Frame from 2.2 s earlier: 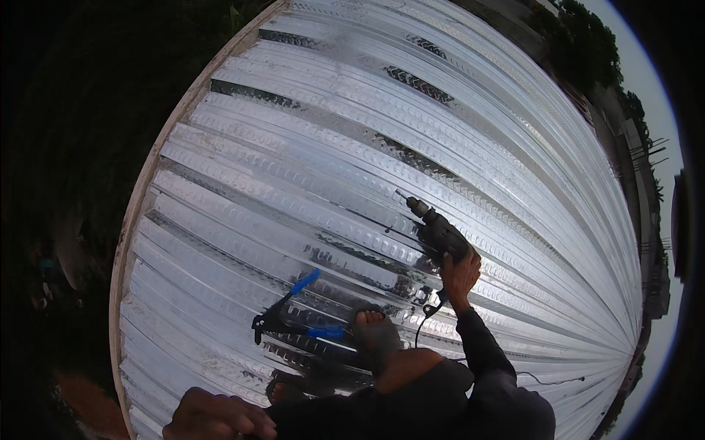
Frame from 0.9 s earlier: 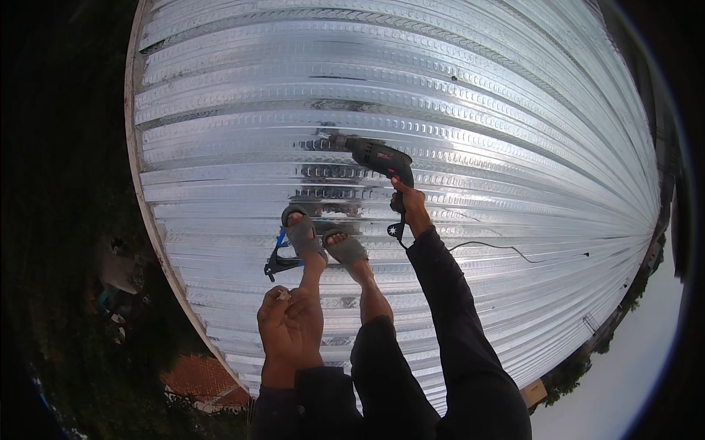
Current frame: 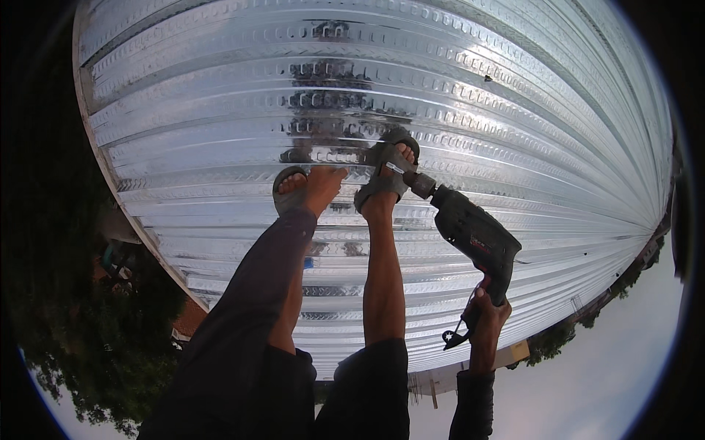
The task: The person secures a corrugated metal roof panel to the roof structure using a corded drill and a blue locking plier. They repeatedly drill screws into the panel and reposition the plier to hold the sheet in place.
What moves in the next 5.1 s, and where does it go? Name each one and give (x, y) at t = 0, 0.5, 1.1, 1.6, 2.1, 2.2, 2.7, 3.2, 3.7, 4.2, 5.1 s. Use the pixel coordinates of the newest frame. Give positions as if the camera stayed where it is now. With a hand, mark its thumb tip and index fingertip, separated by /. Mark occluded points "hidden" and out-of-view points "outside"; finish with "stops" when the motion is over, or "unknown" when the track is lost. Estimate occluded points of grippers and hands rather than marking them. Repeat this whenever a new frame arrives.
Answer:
dark corded drill: (476, 233) (462, 196) (522, 36) outside hidden hidden outside outside outside outside outside
small metal screw: hidden hidden (336, 9) outside outside outside outside outside outside outside outside
left hand: (345, 168)/(340, 179) (361, 159)/(360, 165) (322, 4)/(333, 8) outside outside outside outside outside outside outside outside
right hand: (475, 289)/(477, 286) (476, 254)/(478, 257) (583, 160)/(590, 161) (576, 14)/(596, 17) unknown

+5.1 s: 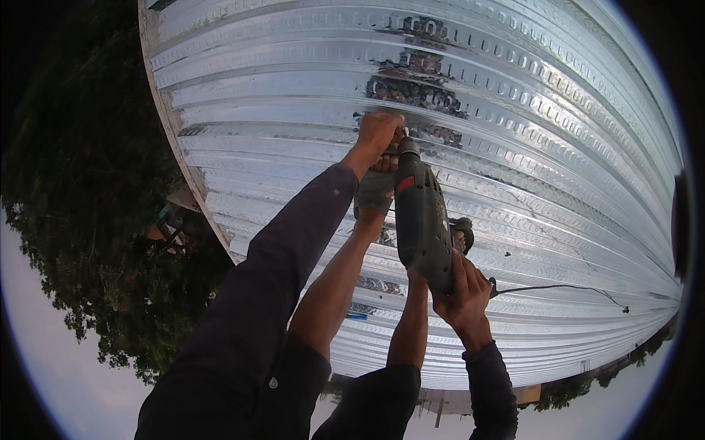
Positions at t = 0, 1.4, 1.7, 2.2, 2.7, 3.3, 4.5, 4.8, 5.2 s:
dark corded drill: (422, 220) (409, 212) (404, 207) (402, 203) (403, 199) (398, 195) (400, 184) stops
small metal screw: (404, 130) (387, 126) (385, 123) (388, 122) (390, 119) (387, 118) hidden hidden hidden
left hand: (402, 119)/(402, 125) (384, 115)/(390, 123) (381, 113)/(387, 120) (383, 115)/(393, 122) (387, 116)/(395, 120) (385, 122)/(396, 133) (406, 159)/(419, 171) (402, 159)/(416, 169) (400, 160)/(414, 168)
right hand: (433, 283)/(456, 247) (434, 273)/(444, 236) (432, 267)/(437, 232) (430, 264)/(435, 227) (433, 259)/(438, 220) (427, 253)/(433, 214) (423, 240)/(429, 232) (425, 237)/(432, 210) (422, 240)/(429, 218)

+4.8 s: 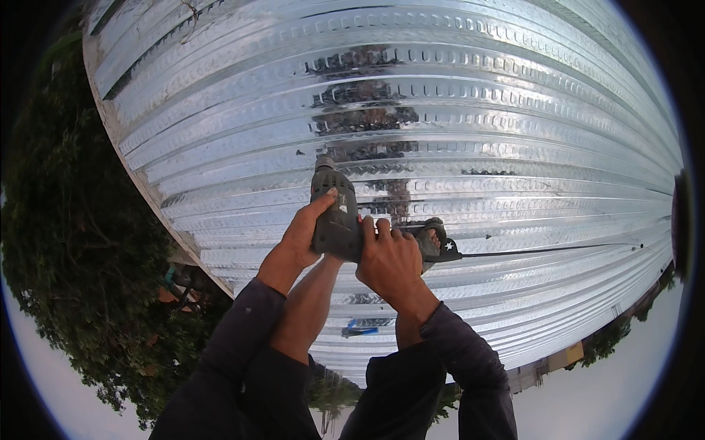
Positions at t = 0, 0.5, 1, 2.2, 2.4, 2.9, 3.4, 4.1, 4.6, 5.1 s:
dark corded drill: (336, 214) (338, 214) (337, 215) (352, 223) (376, 238) (409, 260) (414, 274) (536, 324) (590, 322) (612, 369)
left hand: (332, 192)/(351, 195) (332, 192)/(350, 193) (334, 192)/(351, 197) (343, 205)/(364, 209) (373, 222)/(380, 221) (420, 255)/(411, 247) (415, 265)/(407, 259) (545, 321)/(533, 314) (603, 314)/(587, 308) (619, 369)/(612, 361)
right hand: (372, 253)/(372, 227) (371, 255)/(372, 235) (368, 259)/(372, 248) (389, 255)/(389, 238) (407, 272)/(408, 251) (421, 297)/(430, 277) (417, 307)/(432, 287) (509, 343)/(526, 328) (562, 343)/(571, 333) (585, 385)/(595, 374)

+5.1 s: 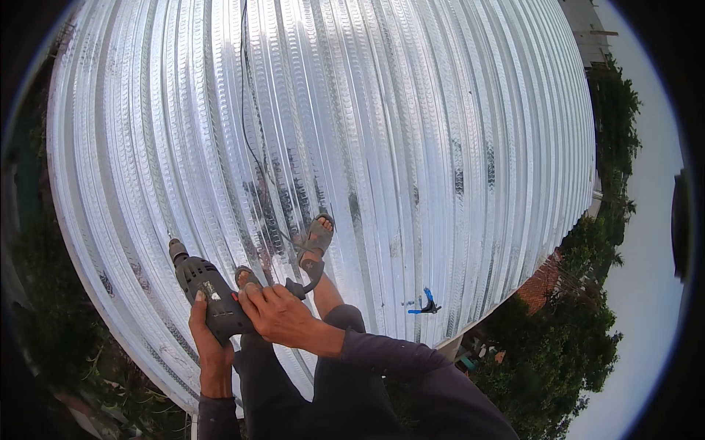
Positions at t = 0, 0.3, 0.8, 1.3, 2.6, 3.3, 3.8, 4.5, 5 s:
dark corded drill: (211, 296) (291, 213) (369, 75) (448, 74) (490, 102) (449, 95) (382, 96) (376, 94) (338, 109)
small metal screw: hidden hidden hidden hidden (478, 73) (410, 63) (377, 94) (328, 144) (292, 148)
left hand: (198, 296)/(213, 287) (283, 213)/(285, 211) (366, 61)/(353, 78) (436, 43)/(422, 56) (476, 70)/(477, 73) (407, 62)/(409, 63) (322, 149)/(326, 151) (322, 149)/(327, 141) (286, 152)/(288, 146)
right hand: (258, 313)/(245, 289) (357, 248)/(346, 219) (410, 121)/(404, 92) (456, 85)/(456, 92) (497, 106)/(495, 108) (466, 110)/(462, 105) (415, 105)/(399, 86) (424, 89)/(395, 71) (393, 96)/(354, 78)

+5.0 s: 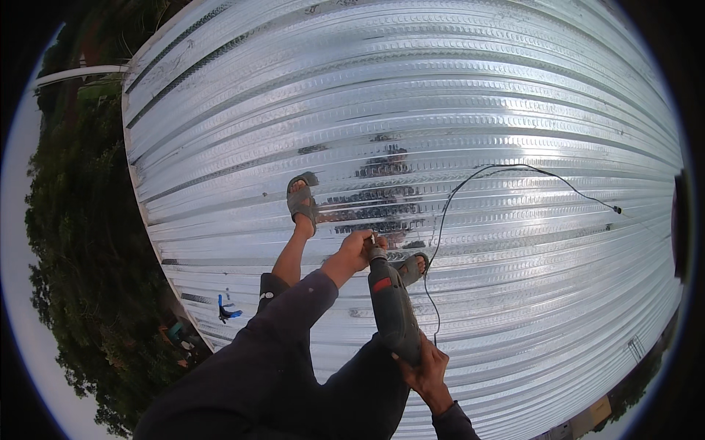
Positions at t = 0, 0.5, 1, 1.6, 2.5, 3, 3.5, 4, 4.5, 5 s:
dark corded drill: (393, 308) (266, 210) (220, 156) (213, 139) (216, 136) (224, 136) (224, 131) (224, 122) (220, 125) (221, 128)
small metal screw: (373, 236) (284, 167) (246, 138) (246, 133) (245, 126) hidden hidden hidden hidden hidden
left hand: (371, 230)/(376, 233) (278, 164)/(286, 166) (243, 138)/(251, 139) (234, 131)/(241, 129) (243, 128)/(249, 128) (239, 129)/(245, 127) (220, 121)/(227, 124) (219, 117)/(229, 118) (218, 121)/(226, 121) (217, 123)/(225, 123)
right hand: (394, 357)/(417, 328) (282, 263)/(279, 219) (232, 186)/(227, 150) (224, 144)/(218, 130) (224, 141)/(219, 128) (233, 140)/(229, 129) (229, 137)/(229, 123) (228, 114)/(229, 110) (222, 121)/(224, 115) (223, 126)/(225, 119)

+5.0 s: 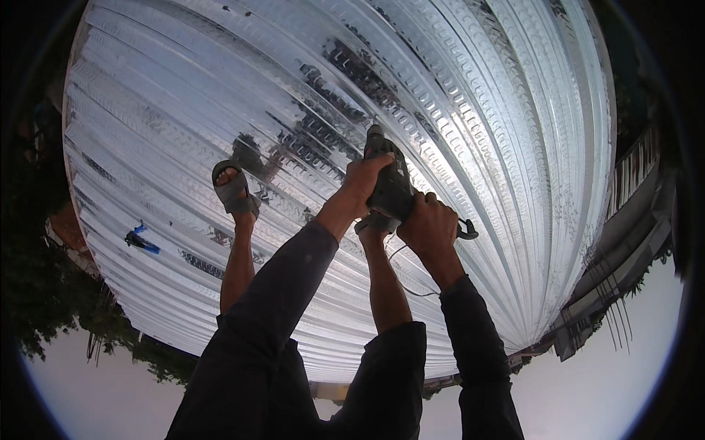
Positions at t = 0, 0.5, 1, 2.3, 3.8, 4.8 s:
dark corded drill: (389, 178) (393, 177) (398, 174) (395, 167) (388, 165) (408, 166)
left hand: (390, 154)/(393, 164) (392, 155)/(395, 162) (397, 145)/(400, 154) (391, 140)/(403, 152) (357, 167)/(384, 133) (336, 97)/(348, 79)
right hand: (407, 219)/(416, 206) (415, 218)/(422, 205) (420, 208)/(429, 198) (424, 192)/(416, 170) (416, 194)/(407, 159) (429, 197)/(434, 172)

